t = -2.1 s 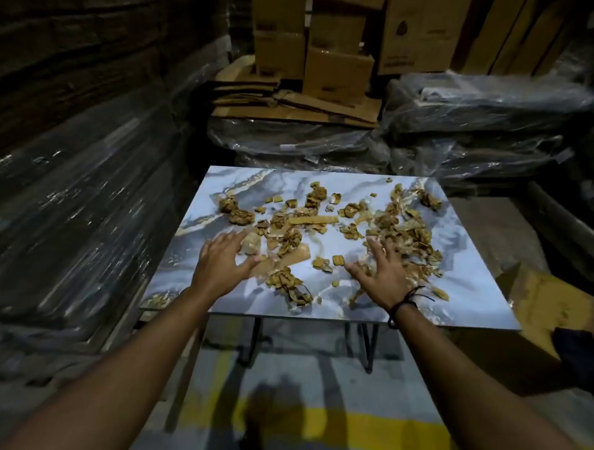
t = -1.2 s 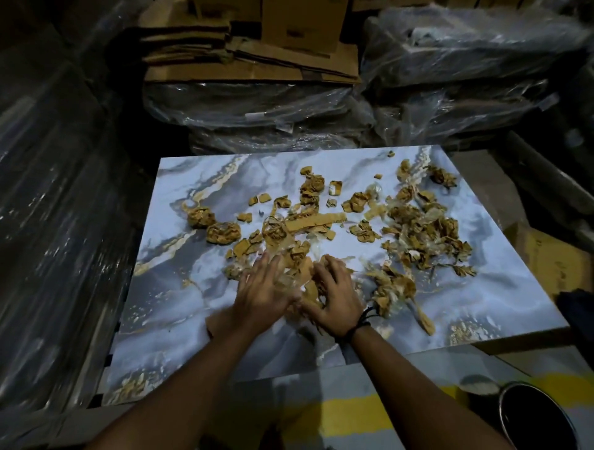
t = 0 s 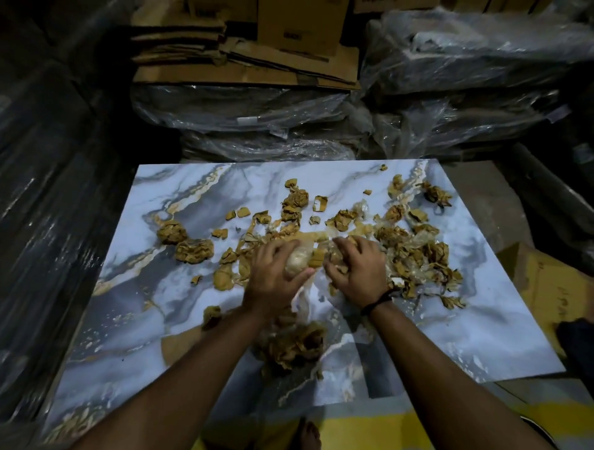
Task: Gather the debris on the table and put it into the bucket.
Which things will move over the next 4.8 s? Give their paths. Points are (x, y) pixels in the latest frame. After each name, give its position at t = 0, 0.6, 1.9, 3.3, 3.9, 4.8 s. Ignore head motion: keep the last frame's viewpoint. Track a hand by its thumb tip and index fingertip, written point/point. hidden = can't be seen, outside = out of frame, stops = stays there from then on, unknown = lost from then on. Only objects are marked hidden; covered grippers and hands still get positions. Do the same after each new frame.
bunch of crumpled brown paper and tape scraps: (416, 252) (416, 252) (364, 246) (362, 265) (360, 266) (372, 273)
left hand: (311, 266)/(296, 242) (285, 234)/(282, 219) (319, 220)/(319, 209) (351, 209)/(351, 201) (392, 205)/(377, 191) (416, 206)/(406, 207)
right hand: (327, 261)/(336, 242) (321, 238)/(330, 209) (334, 218)/(342, 225) (362, 211)/(370, 199) (414, 208)/(419, 198) (410, 207)/(410, 208)

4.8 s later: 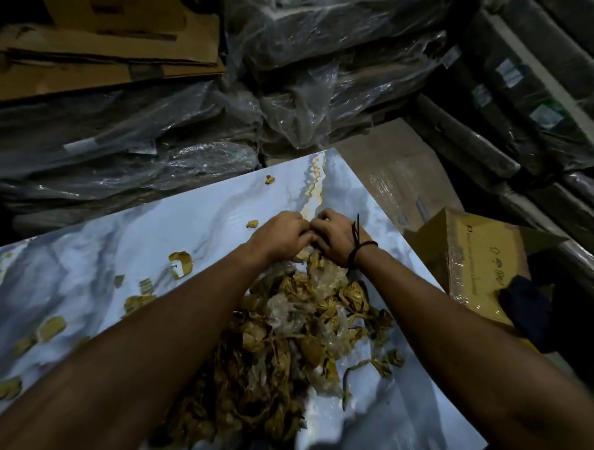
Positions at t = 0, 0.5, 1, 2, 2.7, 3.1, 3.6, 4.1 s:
bunch of crumpled brown paper and tape scraps: (292, 320) (255, 357) (251, 353) (264, 358) (257, 362) (257, 362) (229, 370) (222, 369)
left hand: (315, 232)/(306, 233) (256, 296)/(255, 297) (212, 303)/(231, 276) (257, 307)/(275, 305) (195, 267)/(199, 250) (190, 286)/(190, 267) (133, 355)/(153, 318) (70, 362)/(68, 331)
right hand: (309, 233)/(312, 230) (260, 313)/(259, 286) (289, 323)/(290, 267) (299, 285)/(299, 282) (267, 190)/(262, 183) (240, 234)/(232, 234) (175, 319)/(173, 308) (112, 351)/(110, 320)

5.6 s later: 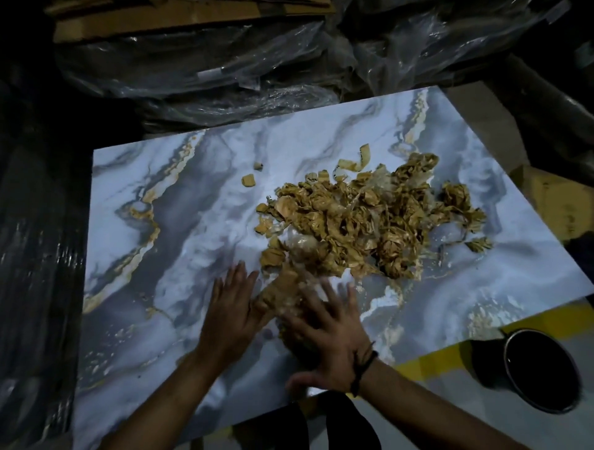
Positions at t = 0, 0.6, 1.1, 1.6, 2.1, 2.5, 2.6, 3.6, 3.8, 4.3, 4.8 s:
bunch of crumpled brown paper and tape scraps: (362, 218) (358, 217) (353, 221) (355, 220) (374, 213) (383, 212) (393, 208) (454, 133) (476, 120) (570, 107) outside
left hand: (265, 301)/(257, 270) (256, 230)/(252, 209) (292, 178)/(284, 172) (322, 138)/(309, 132) (376, 131)/(375, 142) (413, 156)/(392, 145) (413, 171)/(403, 159) (435, 128)/(429, 119) (456, 104)/(462, 96) (547, 71)/(540, 64) outside
right hand: (286, 371)/(284, 303) (369, 251)/(380, 217) (429, 193)/(434, 187) (449, 148)/(454, 145) (426, 162)/(424, 147) (439, 192)/(449, 190) (436, 181)/(444, 181) (444, 126)/(450, 121) (463, 102)/(457, 105) (547, 72)/(547, 74) outside

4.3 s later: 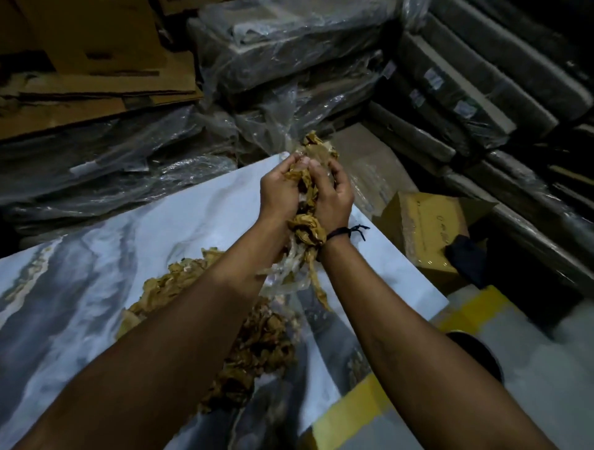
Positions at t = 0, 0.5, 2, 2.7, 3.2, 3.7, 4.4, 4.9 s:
bunch of crumpled brown paper and tape scraps: (306, 199) (444, 274) (471, 373) (452, 371) stops
bunch of brown cardboard and paper scraps: (186, 292) (186, 292) (186, 292) (186, 292) (186, 292) (186, 292) (186, 292) (204, 311)
left hand: (310, 160)/(309, 152) (458, 238)/(454, 224) (478, 345)/(482, 359) (475, 334)/(480, 350) (514, 358)/(522, 360) (522, 350)/(515, 356) (478, 316)/(474, 310) (213, 330)/(201, 316)
right hand: (308, 161)/(315, 158) (467, 239)/(470, 235) (490, 366)/(480, 366) (488, 355)/(487, 347) (502, 364)/(482, 361) (580, 378)/(536, 366) (526, 335)/(493, 316) (332, 347)/(328, 296)

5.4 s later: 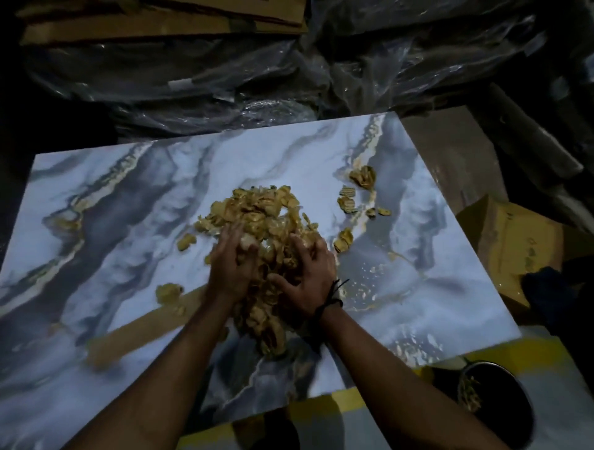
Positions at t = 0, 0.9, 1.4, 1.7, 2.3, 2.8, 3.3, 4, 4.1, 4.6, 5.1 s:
bunch of brown cardboard and paper scraps: (265, 246) (272, 224) (291, 217) (309, 202) (520, 243) outside outside (486, 401) (491, 406) (485, 405) (485, 405)
left hand: (257, 240)/(242, 223) (267, 204)/(255, 194) (279, 191)/(275, 177) (298, 176)/(290, 160) (527, 200)/(515, 176) outside outside (504, 375)/(499, 381) (510, 380)/(504, 389) (558, 395)/(556, 412) outside
right hand: (271, 270)/(292, 233) (277, 218)/(289, 200) (277, 207)/(284, 195) (303, 191)/(308, 182) (529, 218)/(515, 208) outside outside (533, 406)/(522, 402) (542, 408)/(536, 403) (556, 431)/(548, 423) outside

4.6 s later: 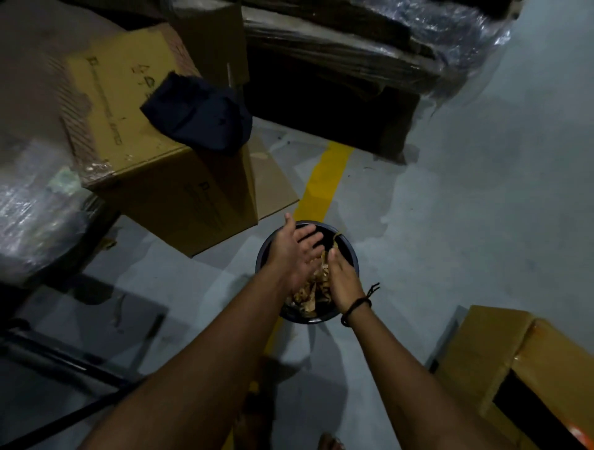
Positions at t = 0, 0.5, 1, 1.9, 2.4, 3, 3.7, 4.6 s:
left hand: (290, 215)/(317, 228) (57, 90)/(242, 167) unknown
right hand: (330, 249)/(331, 244) (379, 146)/(314, 191) unknown

